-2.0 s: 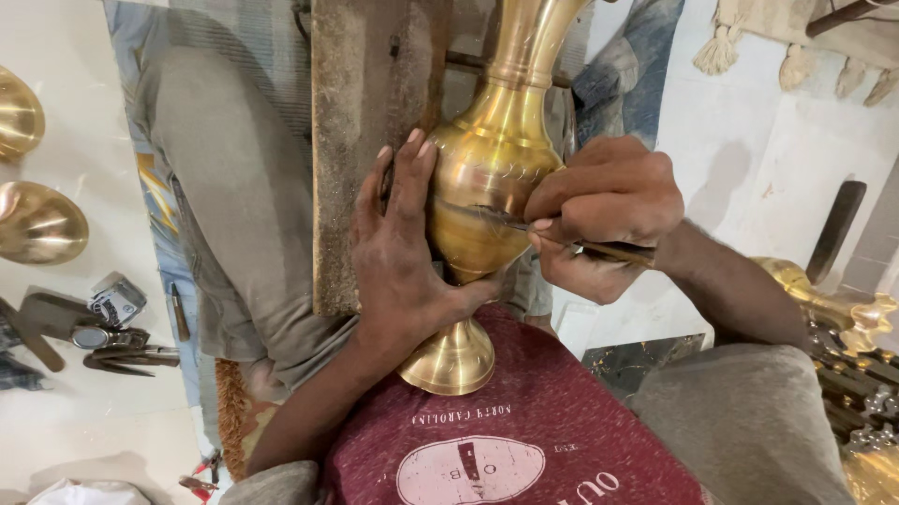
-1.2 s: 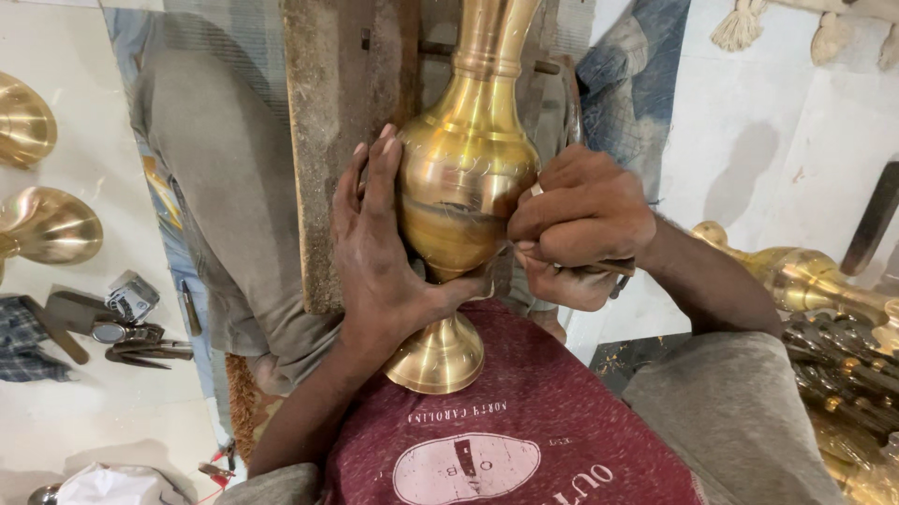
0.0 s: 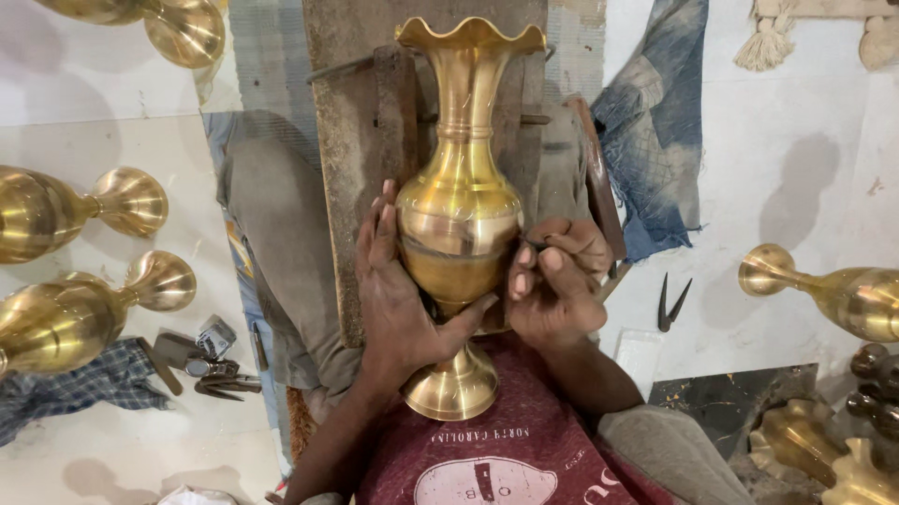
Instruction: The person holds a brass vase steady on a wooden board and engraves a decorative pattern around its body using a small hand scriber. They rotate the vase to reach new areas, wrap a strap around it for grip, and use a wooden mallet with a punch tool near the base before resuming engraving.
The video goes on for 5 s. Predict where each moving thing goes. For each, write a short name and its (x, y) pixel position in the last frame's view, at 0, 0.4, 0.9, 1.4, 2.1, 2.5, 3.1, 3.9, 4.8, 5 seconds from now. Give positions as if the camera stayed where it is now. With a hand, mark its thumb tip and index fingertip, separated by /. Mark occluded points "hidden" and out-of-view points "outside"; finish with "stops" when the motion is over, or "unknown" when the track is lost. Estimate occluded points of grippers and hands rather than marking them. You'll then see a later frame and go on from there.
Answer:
brass vase with fluted rim: (459, 208) (459, 220) (463, 225) (462, 230) (465, 229) (468, 223) (467, 220) (469, 217) (462, 212) (459, 216)
metal hand scriber: (548, 247) (544, 273) (546, 303) (543, 307) (544, 313) (545, 309) (541, 313) (541, 320) (537, 241) (529, 232)
left hand: (488, 295)/(387, 207) (485, 312)/(384, 203) (492, 312)/(393, 211) (494, 314)/(393, 214) (501, 313)/(389, 213) (509, 316)/(390, 212) (506, 319)/(386, 211) (499, 319)/(389, 209) (485, 318)/(389, 207) (485, 315)/(384, 206)
right hand: (557, 256)/(561, 246) (535, 259)/(542, 263) (528, 276)/(536, 276) (519, 282)/(526, 284) (511, 285)/(526, 295) (512, 279)/(533, 300) (503, 288)/(526, 304) (501, 295)/(521, 298) (491, 237)/(503, 231) (488, 236)/(505, 230)

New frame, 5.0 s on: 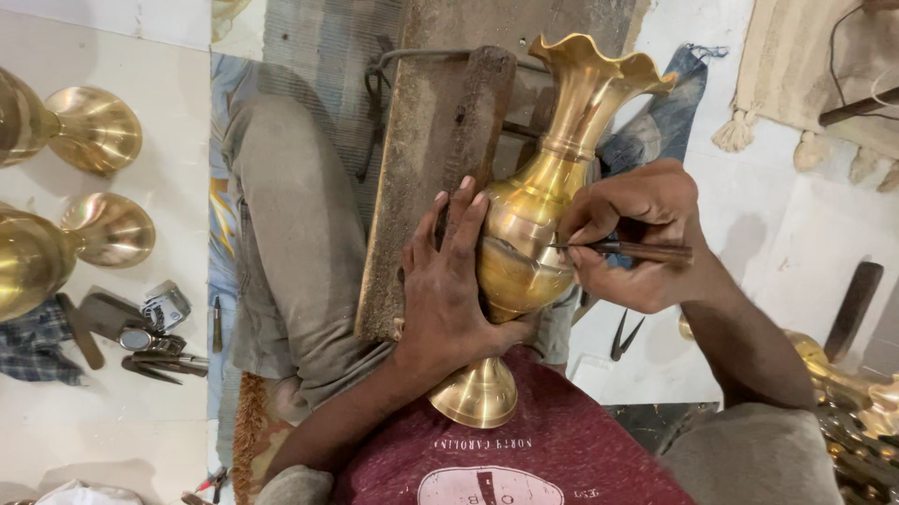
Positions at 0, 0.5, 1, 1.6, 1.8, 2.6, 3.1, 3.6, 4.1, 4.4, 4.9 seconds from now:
metal hand scriber: (622, 250) (617, 254) (614, 257) (620, 273) (619, 290) (610, 310) (603, 330) (595, 340) (588, 351) (615, 313) (605, 311)
right hand: (577, 246)/(598, 244) (564, 250)/(606, 241) (567, 248)/(608, 238) (569, 258)/(610, 255) (567, 273)/(602, 270) (562, 287)/(609, 294) (555, 295)/(590, 310) (562, 304)/(592, 321) (562, 315)/(577, 330) (596, 283)/(600, 290) (599, 284)/(591, 288)

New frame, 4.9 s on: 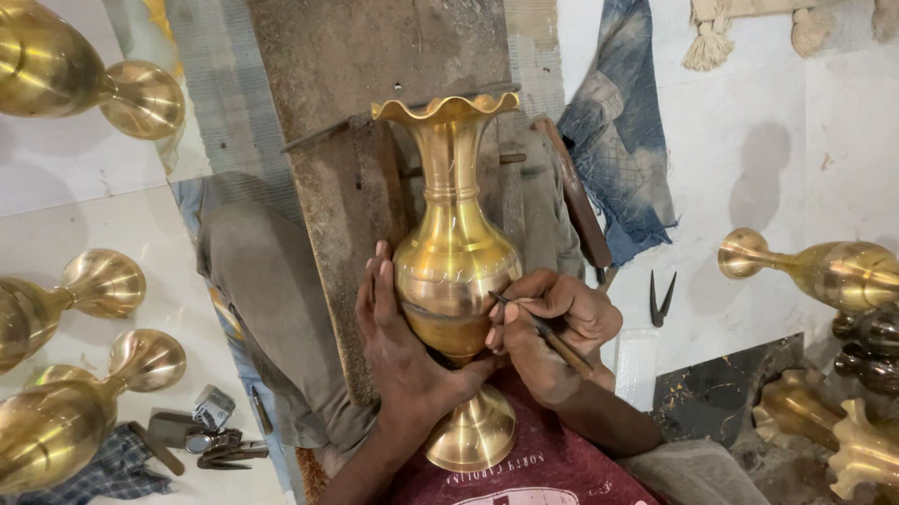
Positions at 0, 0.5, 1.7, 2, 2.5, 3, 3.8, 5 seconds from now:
metal hand scriber: (544, 332) (551, 337) (545, 350) (552, 327) (541, 282) (547, 288) (550, 311) (560, 212)
right hand: (527, 308)/(527, 310) (511, 305)/(529, 313) (495, 307)/(531, 327) (505, 300)/(533, 307) (482, 294)/(523, 284) (501, 290)/(529, 279) (499, 298)/(540, 293) (574, 200)/(585, 199)

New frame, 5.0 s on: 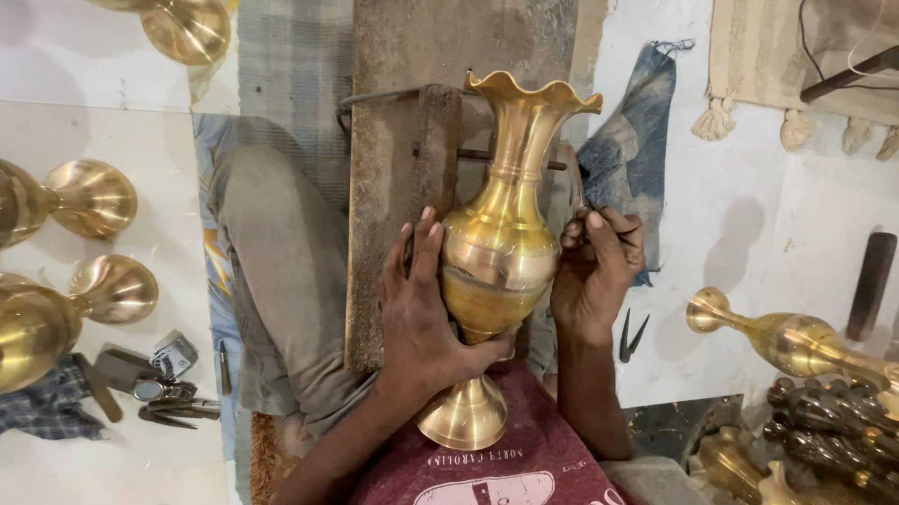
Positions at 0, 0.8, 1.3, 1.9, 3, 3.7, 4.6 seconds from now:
brass vase with fluted rim: (500, 250) (490, 248) (490, 248) (490, 248) (490, 241) (481, 240) (475, 239)
metal hand scriber: (586, 224) (616, 132) (699, 120) (714, 201) hidden hidden hidden
gray cord strap: (414, 91) (428, 92) (512, 37) (552, 94) (364, 308) stops
left hand: (508, 334)/(433, 226) (404, 107)/(410, 51) outside/(358, 13) (415, 180)/(434, 185) (507, 434)/(501, 411) (472, 392)/(465, 361) (484, 404)/(462, 366)
right hand: (601, 216)/(611, 218) (568, 90)/(575, 97) (691, 33)/(716, 21) (723, 196)/(732, 183) (506, 403)/(503, 391) (489, 431)/(499, 411) (499, 424)/(513, 399)

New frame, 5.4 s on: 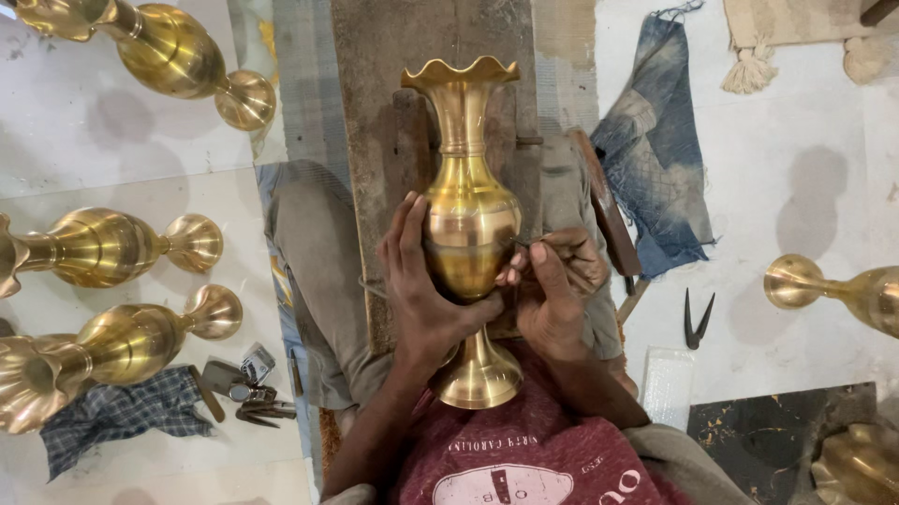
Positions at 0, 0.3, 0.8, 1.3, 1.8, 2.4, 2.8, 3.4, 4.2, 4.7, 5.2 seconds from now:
metal hand scriber: (525, 248) (551, 257) (547, 260) (553, 270) (554, 270) (552, 276) (552, 277) (547, 291) (559, 269) (558, 276) (551, 284)
left hand: (497, 291)/(417, 200) (503, 285)/(412, 205) (491, 304)/(398, 225) (486, 306)/(399, 228) (491, 306)/(405, 223) (493, 308)/(404, 226) (496, 305)/(406, 222) (506, 305)/(408, 222) (498, 302)/(407, 219) (501, 303)/(410, 219) (510, 306)/(410, 221)
right hand: (546, 250)/(551, 234) (546, 256)/(550, 240) (537, 254)/(544, 251) (533, 251)/(542, 257) (535, 252)/(541, 258) (531, 257)/(539, 265) (531, 259)/(537, 265) (519, 268)/(529, 274) (545, 249)/(554, 259) (541, 255)/(547, 264) (529, 267)/(542, 266)

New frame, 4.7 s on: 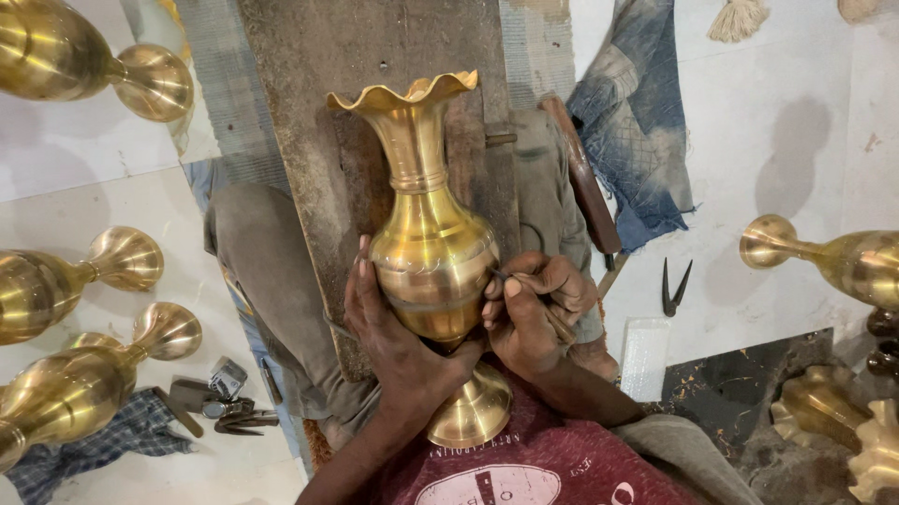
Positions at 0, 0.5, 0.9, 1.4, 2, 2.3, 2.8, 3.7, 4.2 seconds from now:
metal hand scriber: (538, 303) (531, 315) (529, 321) (539, 317) (539, 324) (537, 324) (528, 323) (511, 346) (507, 358)
left hand: (477, 328)/(364, 260) (488, 330)/(365, 260) (486, 322)/(363, 259) (495, 321)/(361, 262) (493, 314)/(360, 260) (494, 313)/(359, 261) (492, 317)/(361, 260) (492, 319)/(360, 256) (486, 322)/(360, 259)
right hand: (518, 281)/(525, 287) (505, 296)/(520, 293) (501, 297)/(514, 296) (512, 288)/(525, 290) (504, 296)/(526, 303) (509, 297)/(527, 302) (497, 301)/(528, 308) (471, 311)/(498, 323) (467, 331)/(490, 337)

